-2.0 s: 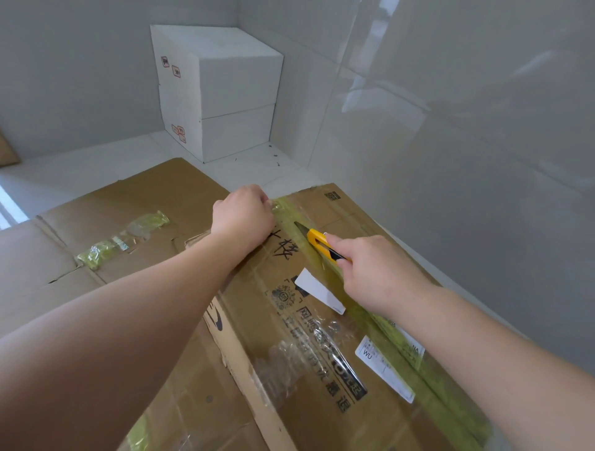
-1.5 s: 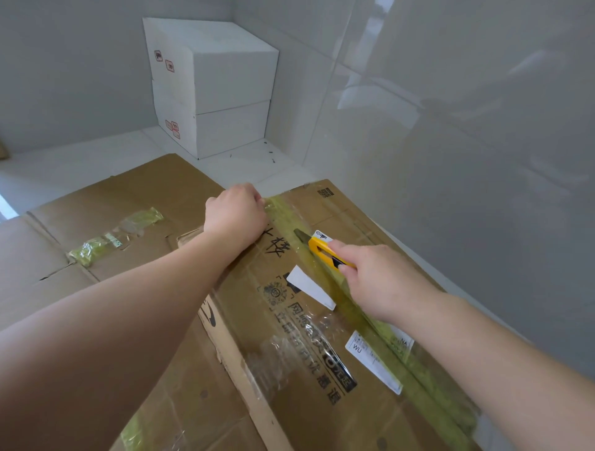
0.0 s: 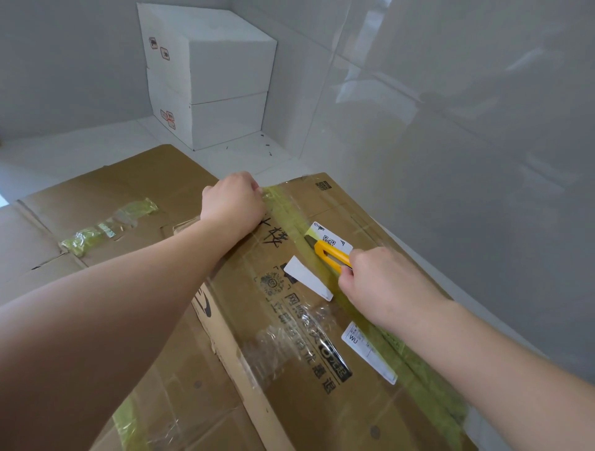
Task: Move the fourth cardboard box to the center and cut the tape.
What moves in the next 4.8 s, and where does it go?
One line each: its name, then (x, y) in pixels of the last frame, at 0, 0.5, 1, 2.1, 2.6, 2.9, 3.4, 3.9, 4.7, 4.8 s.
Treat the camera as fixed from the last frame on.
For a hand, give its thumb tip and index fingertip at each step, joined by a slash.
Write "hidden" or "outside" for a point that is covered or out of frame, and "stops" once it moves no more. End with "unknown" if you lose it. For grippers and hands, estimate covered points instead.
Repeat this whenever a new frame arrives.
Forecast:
yellow utility knife: (338, 258) (354, 277) (365, 294) (362, 289) (373, 303) (364, 299) (402, 343) (412, 352) (449, 399) (450, 400)
brown SF Express cardboard box: (330, 312) (332, 311) (329, 311) (328, 312) (327, 316) (326, 317) (323, 320) stops
left hand: (250, 187)/(253, 193) (249, 188)/(253, 194) (250, 188)/(252, 196) (293, 239)/(309, 245) (298, 244)/(302, 250) (299, 244)/(302, 250) (298, 244)/(300, 250) (340, 295)/(350, 295) (332, 292)/(341, 298) (336, 293)/(344, 297)
right hand: (345, 262)/(357, 280) (359, 278)/(375, 292) (369, 299)/(379, 298) (364, 290)/(381, 304) (377, 304)/(403, 324) (367, 299)/(387, 319) (406, 347)/(428, 362) (413, 357)/(428, 368) (454, 406)/(482, 427) (455, 409)/(484, 430)

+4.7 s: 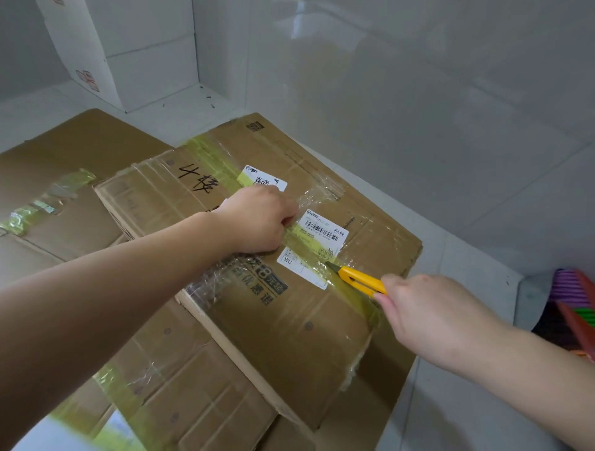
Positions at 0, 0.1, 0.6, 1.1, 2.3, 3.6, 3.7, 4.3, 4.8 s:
yellow utility knife: (369, 284) (370, 285) (373, 288) (404, 313) (438, 339) (417, 284) (421, 258) (472, 220) (416, 238)
brown SF Express cardboard box: (265, 246) (263, 247) (259, 246) (256, 243) (250, 235) (258, 238) stops
left hand: (270, 220)/(279, 224) (273, 220)/(282, 223) (305, 250)/(313, 250) (303, 248)/(311, 249) (336, 282)/(340, 278) (397, 264)/(393, 266) (404, 231)/(395, 238) (457, 217)/(455, 208) (430, 239)/(427, 237)
right hand: (372, 288)/(394, 298) (374, 290)/(396, 301) (376, 292)/(398, 303) (408, 319)/(429, 330) (441, 344)/(467, 354) (451, 308)/(404, 259) (435, 276)/(415, 242) (484, 230)/(478, 228) (426, 245)/(423, 244)

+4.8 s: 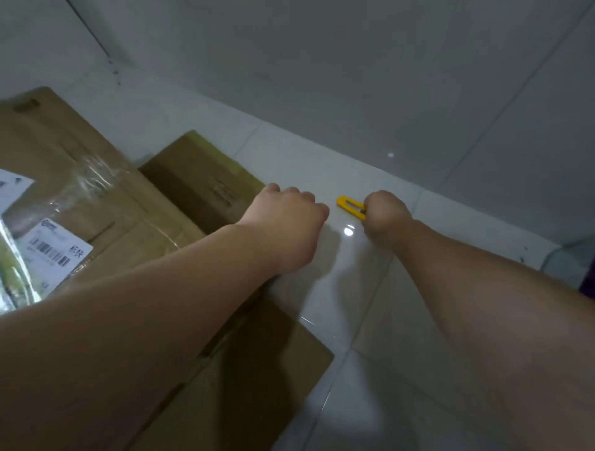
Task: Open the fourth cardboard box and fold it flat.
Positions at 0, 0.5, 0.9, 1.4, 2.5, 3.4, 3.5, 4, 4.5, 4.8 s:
brown SF Express cardboard box: (84, 251) (84, 251) (84, 251) (91, 274) (61, 261) (85, 251) (59, 242) (4, 256) outside outside
left hand: (314, 223)/(314, 219) (295, 184)/(306, 171) outside/(43, 210) outside/(9, 263) outside outside outside outside outside outside
right hand: (372, 216)/(372, 213) (342, 179)/(358, 174) (65, 208)/(98, 189) (2, 290)/(12, 276) (11, 82)/(24, 65) (152, 172)/(116, 147) (113, 159)/(80, 137) (91, 185)/(61, 157) outside outside

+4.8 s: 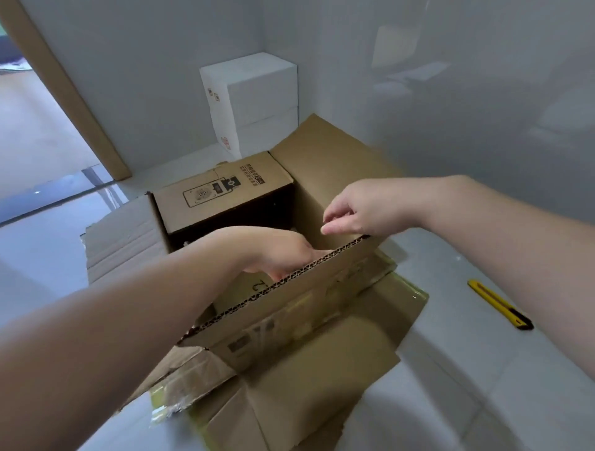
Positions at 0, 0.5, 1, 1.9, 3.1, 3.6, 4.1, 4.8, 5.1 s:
brown SF Express cardboard box: (260, 251) (266, 274) (255, 274) (230, 235) (264, 260) (265, 265) (269, 254) (277, 240) (276, 239)
left hand: (340, 255)/(322, 278) (334, 310)/(313, 301) (264, 258)/(249, 238) (184, 183)/(178, 153) (227, 312)/(264, 285) unknown
right hand: (318, 230)/(328, 233) (333, 320)/(329, 281) (279, 275)/(288, 258) (212, 179)/(212, 149) (364, 196)/(377, 163) (368, 206)/(380, 176) (366, 169)/(368, 161) (388, 205)/(392, 199) (393, 195)/(400, 193)

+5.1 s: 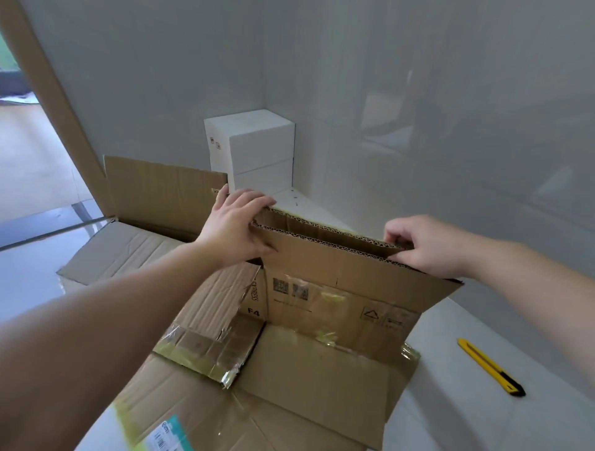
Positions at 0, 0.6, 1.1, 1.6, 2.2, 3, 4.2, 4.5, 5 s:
brown SF Express cardboard box: (270, 293) (261, 294) (256, 297) (250, 289) (290, 177) (225, 307) (228, 340) (223, 341) (232, 334)
left hand: (275, 252)/(273, 198) (248, 298)/(243, 245) (209, 301)/(219, 242) (199, 231)/(227, 161) (221, 91)/(214, 87) (117, 290)/(129, 283) (111, 331)/(99, 350) (181, 334)/(173, 307) (205, 338)/(196, 311)
right hand: (385, 256)/(392, 256) (352, 255)/(357, 253) (357, 267)/(356, 270) (355, 280)/(355, 282) (395, 159)/(400, 162) (192, 395)/(206, 393) (225, 390)/(240, 350) (227, 396)/(243, 356) (259, 335)/(281, 311)

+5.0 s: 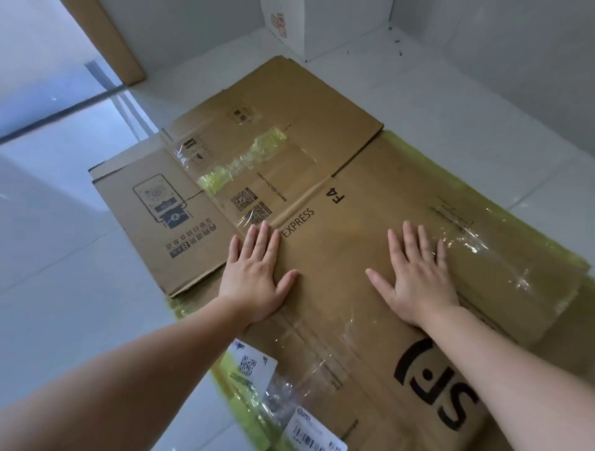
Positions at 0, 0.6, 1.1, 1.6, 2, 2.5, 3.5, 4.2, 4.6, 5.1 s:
brown SF Express cardboard box: (330, 260) (333, 245) (329, 236) (337, 248) (343, 269) (318, 263) (290, 272) (294, 247) (300, 217) outside
stack of flattened cardboard: (562, 358) (562, 358) (562, 358) (562, 358) (562, 358) (562, 358) (279, 334) (307, 295) (328, 261) (360, 121)
left hand: (295, 267)/(275, 225) (349, 184)/(346, 155) (343, 178)/(345, 152) (339, 176)/(330, 154) (211, 262)/(241, 233) (176, 264)/(203, 254) (169, 289)/(202, 268) (178, 252)/(211, 230) (173, 210)/(225, 196) outside
right hand: (371, 265)/(396, 229) (368, 265)/(390, 228) (345, 162)/(357, 136) (355, 281)/(371, 250) (356, 340)/(372, 292) (288, 357)/(338, 313) (246, 415)/(230, 361) (322, 398)/(311, 328) (367, 388)/(367, 308) outside

